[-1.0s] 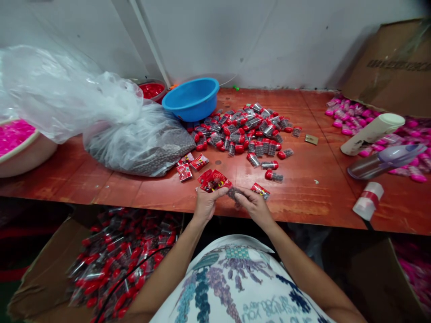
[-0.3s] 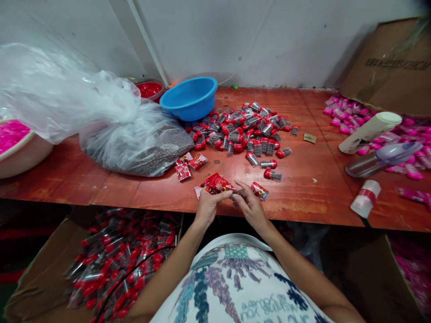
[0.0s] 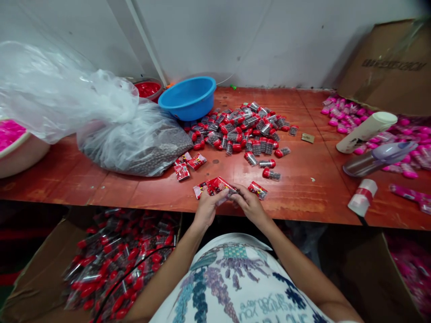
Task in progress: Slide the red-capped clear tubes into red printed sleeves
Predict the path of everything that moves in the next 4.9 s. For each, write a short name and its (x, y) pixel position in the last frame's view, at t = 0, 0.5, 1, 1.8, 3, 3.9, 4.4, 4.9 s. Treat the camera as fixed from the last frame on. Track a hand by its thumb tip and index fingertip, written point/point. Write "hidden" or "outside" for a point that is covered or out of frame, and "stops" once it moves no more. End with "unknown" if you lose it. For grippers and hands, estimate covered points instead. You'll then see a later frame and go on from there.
red-capped clear tube: (231, 192) (236, 191) (237, 191) (239, 191) (239, 192) (235, 196) (241, 196) (241, 195)
single red printed sleeve: (226, 185) (233, 186) (243, 181) (238, 185) (238, 186) (243, 185) stops
left hand: (228, 191)/(225, 186) (228, 190)/(225, 185) (235, 188)/(230, 183) (225, 181)/(222, 181) (231, 186)/(224, 180) (228, 185)/(222, 178) (234, 193)/(226, 178) (239, 194)/(233, 187)
right hand: (233, 196)/(229, 186) (242, 190)/(241, 189) (235, 191)/(231, 180) (241, 195)/(238, 187) (242, 196)/(241, 185) (238, 202)/(235, 191) (240, 201)/(238, 193) (241, 200)/(240, 191)

